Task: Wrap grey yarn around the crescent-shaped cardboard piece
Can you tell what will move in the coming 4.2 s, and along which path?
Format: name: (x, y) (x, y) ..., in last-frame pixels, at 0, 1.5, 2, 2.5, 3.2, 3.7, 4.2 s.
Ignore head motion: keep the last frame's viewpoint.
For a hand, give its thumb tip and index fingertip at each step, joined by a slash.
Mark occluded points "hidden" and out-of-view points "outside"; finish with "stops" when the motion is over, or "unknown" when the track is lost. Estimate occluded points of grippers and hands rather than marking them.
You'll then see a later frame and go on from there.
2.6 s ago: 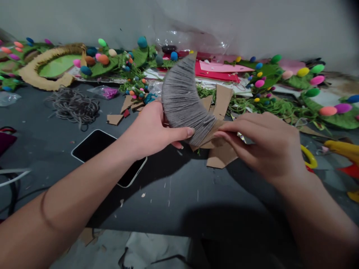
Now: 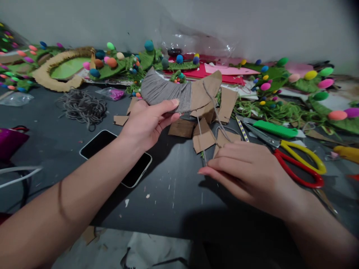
yarn-wrapped cardboard crescent: (181, 96) (218, 126) (225, 138) (213, 117) (194, 109) (197, 110) (194, 118)
grey yarn strand: (202, 146) hidden (240, 135) (224, 135) (204, 136) (203, 137) (209, 140)
left hand: (181, 101)/(171, 107) (213, 141)/(207, 124) (215, 147)/(210, 130) (212, 126)/(205, 119) (200, 121)/(195, 111) (198, 122)/(192, 114) (202, 133)/(200, 121)

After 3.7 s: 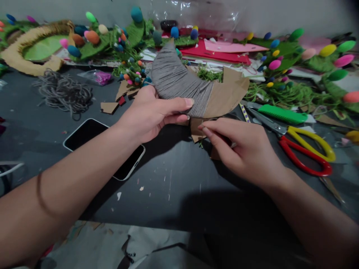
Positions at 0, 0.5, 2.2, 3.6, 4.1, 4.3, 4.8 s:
yarn-wrapped cardboard crescent: (194, 91) (190, 100) (217, 102) (199, 115) (208, 125) (212, 128) (205, 88)
grey yarn strand: (201, 123) (209, 127) (230, 112) (231, 115) (240, 115) (243, 117) (211, 122)
left hand: (195, 105)/(188, 96) (201, 118)/(198, 104) (207, 107)/(201, 103) (199, 125)/(198, 119) (199, 131)/(201, 121) (201, 137)/(204, 121) (203, 101)/(197, 98)
right hand: (208, 135)/(204, 142) (215, 134)/(209, 133) (224, 127)/(220, 135) (236, 119)/(239, 119) (249, 113)/(254, 114) (249, 114)/(254, 116) (213, 133)/(206, 134)

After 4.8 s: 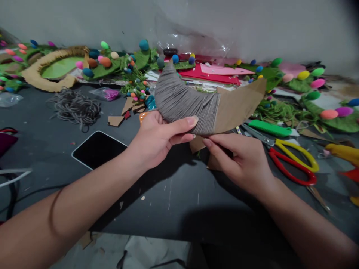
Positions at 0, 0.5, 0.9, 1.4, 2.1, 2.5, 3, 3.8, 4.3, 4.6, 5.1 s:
yarn-wrapped cardboard crescent: (201, 111) (188, 107) (188, 110) (195, 129) (202, 138) (201, 138) (202, 135) (194, 112) (191, 126) (192, 131) (209, 98)
grey yarn strand: (206, 137) (206, 136) (206, 139) (222, 129) (236, 124) (218, 134) (223, 132) (216, 137) hidden hidden hidden
left hand: (199, 121)/(194, 117) (199, 123)/(192, 121) (197, 126)/(192, 122) (200, 142)/(196, 136) (200, 145)/(199, 135) (199, 144)/(196, 135) (193, 139)/(191, 124) (191, 138)/(188, 121) (179, 101)/(190, 113) (190, 139)/(190, 123) (193, 129)/(201, 121)
right hand: (209, 146)/(202, 146) (211, 146)/(207, 144) (212, 147)/(208, 145) (227, 133)/(226, 133) (249, 115)/(245, 122) (220, 143)/(221, 141) (226, 134)/(226, 138) (219, 143)/(223, 153) (219, 141)/(221, 144) (207, 148)/(209, 150) (225, 127)/(226, 133)

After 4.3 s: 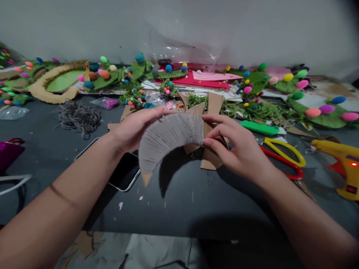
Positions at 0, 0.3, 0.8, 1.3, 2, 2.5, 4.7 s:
yarn-wrapped cardboard crescent: (182, 129) (184, 133) (197, 104) (187, 106) (186, 108) (185, 106) (198, 112)
left hand: (170, 108)/(181, 118) (181, 142)/(182, 126) (183, 132)/(191, 124) (199, 137)/(197, 145) (199, 142)/(195, 148) (197, 140)/(191, 149) (201, 155)/(189, 164)
right hand: (208, 141)/(210, 145) (198, 149)/(200, 150) (213, 129)/(214, 134) (202, 136)/(202, 137) stops

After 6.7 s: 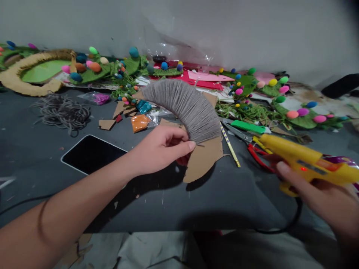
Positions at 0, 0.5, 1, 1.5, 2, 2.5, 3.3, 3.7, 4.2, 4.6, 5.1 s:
yarn-wrapped cardboard crescent: (196, 114) (199, 113) (199, 113) (192, 111) (196, 114) (196, 116) (198, 114) (197, 117) (196, 114) (195, 115) (185, 148)
yellow hot glue gun: (307, 162) (335, 159) (298, 147) stops
grey yarn strand: hidden hidden hidden hidden hidden hidden hidden hidden (219, 140) (212, 136) (202, 131)
left hand: (198, 148)/(187, 158) (198, 144)/(188, 157) (198, 147)/(188, 159) (196, 148)/(186, 159) (197, 149)/(189, 159) (197, 148)/(188, 159) (198, 151)/(188, 160) (195, 147)/(186, 157) (192, 145)/(184, 155) (194, 146)/(187, 157) (182, 137)/(183, 133)
right hand: (273, 165)/(272, 157) (307, 158)/(324, 176) (262, 174)/(281, 146) (199, 149)/(205, 112) (204, 143)/(207, 113) (205, 139)/(207, 114) (198, 147)/(208, 118) (221, 133)/(212, 118) (224, 123)/(223, 132) (215, 132)/(212, 137) (200, 144)/(199, 147)

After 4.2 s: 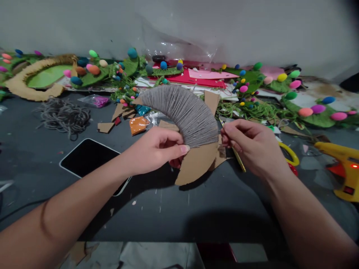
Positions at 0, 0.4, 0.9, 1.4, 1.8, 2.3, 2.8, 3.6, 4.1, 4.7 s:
yarn-wrapped cardboard crescent: (194, 116) (193, 116) (183, 152) (187, 158) (187, 158) (187, 157) (188, 161) (186, 157) (186, 156) (186, 151)
grey yarn strand: (221, 143) (212, 139) (202, 133) (201, 135) (201, 134) (203, 134) (202, 135) (203, 134) stops
left hand: (191, 149)/(182, 161) (193, 150)/(185, 162) (180, 140)/(181, 135) (187, 145)/(189, 144) (187, 145)/(189, 144) (186, 145)/(187, 144) (187, 148)/(186, 149) (185, 145)/(185, 145) (186, 145)/(185, 143) (183, 139)/(183, 140)
right hand: (226, 124)/(225, 134) (215, 135)/(213, 140) (199, 148)/(199, 151) (201, 146)/(199, 147) (200, 146)/(198, 143) (205, 142)/(206, 147) (202, 143)/(204, 148) (204, 143)/(206, 147) (205, 143)/(206, 147) (206, 146)/(203, 142)

